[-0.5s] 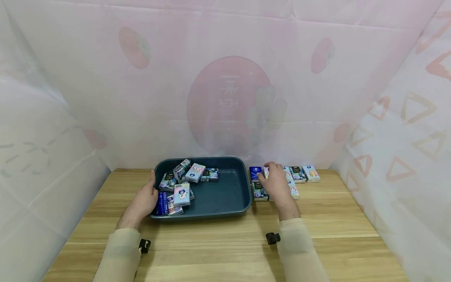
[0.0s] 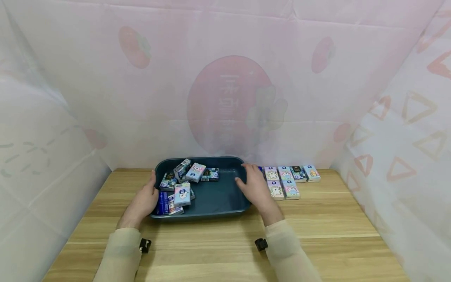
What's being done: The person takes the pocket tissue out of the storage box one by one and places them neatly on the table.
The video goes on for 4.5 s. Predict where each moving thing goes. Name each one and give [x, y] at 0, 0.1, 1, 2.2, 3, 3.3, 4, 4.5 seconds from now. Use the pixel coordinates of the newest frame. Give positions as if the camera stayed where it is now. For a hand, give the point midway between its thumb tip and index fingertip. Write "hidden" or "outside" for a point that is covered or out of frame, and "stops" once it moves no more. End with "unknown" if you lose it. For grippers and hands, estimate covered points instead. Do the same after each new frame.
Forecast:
dark floral tissue pack: [210, 174] [210, 174] [210, 174] [208, 178] [213, 181] [214, 183] [226, 179] [243, 176]
right hand: [233, 171] [228, 172] [205, 174] [204, 181] [208, 181] [210, 181] [222, 175] [239, 173]

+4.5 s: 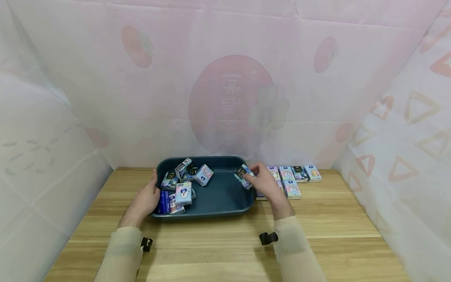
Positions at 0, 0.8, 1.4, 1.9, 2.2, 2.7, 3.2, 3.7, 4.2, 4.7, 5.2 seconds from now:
dark floral tissue pack: [245, 176] [273, 175] [295, 175] [306, 180] [308, 185] stops
right hand: [241, 173] [269, 173] [291, 174] [303, 178] [306, 182] [306, 187] [304, 188] [305, 187] [296, 173] [273, 165] [246, 165]

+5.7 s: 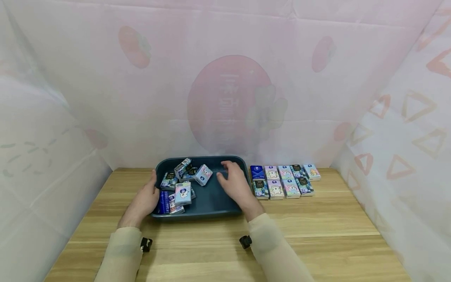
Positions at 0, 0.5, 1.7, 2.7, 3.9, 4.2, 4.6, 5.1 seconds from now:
dark floral tissue pack: [183, 166] [183, 166] [183, 164] [180, 167] [187, 165] [195, 162] [207, 162] [224, 165]
right hand: [214, 167] [188, 169] [168, 173] [176, 170] [185, 162] [193, 159] [205, 159] [221, 160]

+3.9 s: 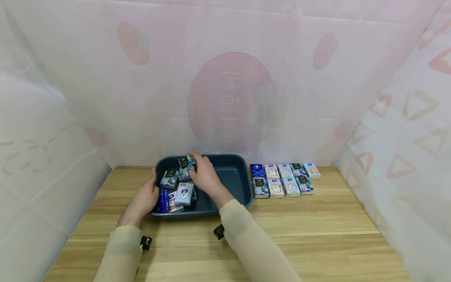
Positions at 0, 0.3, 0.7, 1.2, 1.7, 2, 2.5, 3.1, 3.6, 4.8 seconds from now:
dark floral tissue pack: [187, 163] [195, 161] [207, 161] [224, 164] [245, 165] [259, 165] [283, 166] [304, 168] [317, 171] [322, 184]
right hand: [184, 160] [192, 158] [204, 157] [221, 158] [242, 158] [256, 158] [280, 159] [303, 161] [319, 165] [320, 181]

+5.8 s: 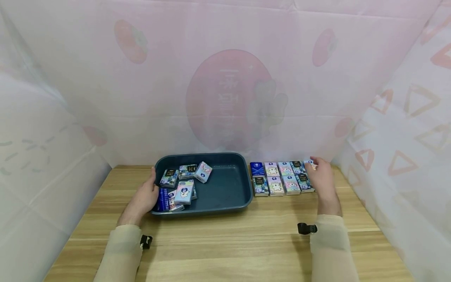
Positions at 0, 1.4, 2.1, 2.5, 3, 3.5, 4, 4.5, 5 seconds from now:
light blue cartoon tissue pack: [185, 192] [185, 192] [185, 192] [184, 192] [186, 194] [194, 194] [207, 189] [224, 184] [244, 184]
right hand: [303, 160] [216, 171] [183, 184] [177, 187] [177, 190] [185, 192] [198, 182] [215, 176] [237, 174]

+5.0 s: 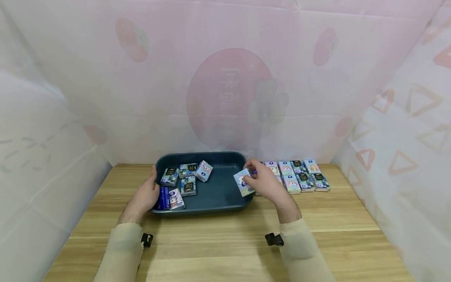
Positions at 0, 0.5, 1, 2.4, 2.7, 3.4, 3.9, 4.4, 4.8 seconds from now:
light blue cartoon tissue pack: [245, 183] [262, 186] [271, 193] [269, 205] [269, 205] [265, 205] stops
right hand: [238, 173] [258, 178] [269, 186] [262, 199] [264, 199] [260, 196] [250, 181] [218, 180] [198, 182]

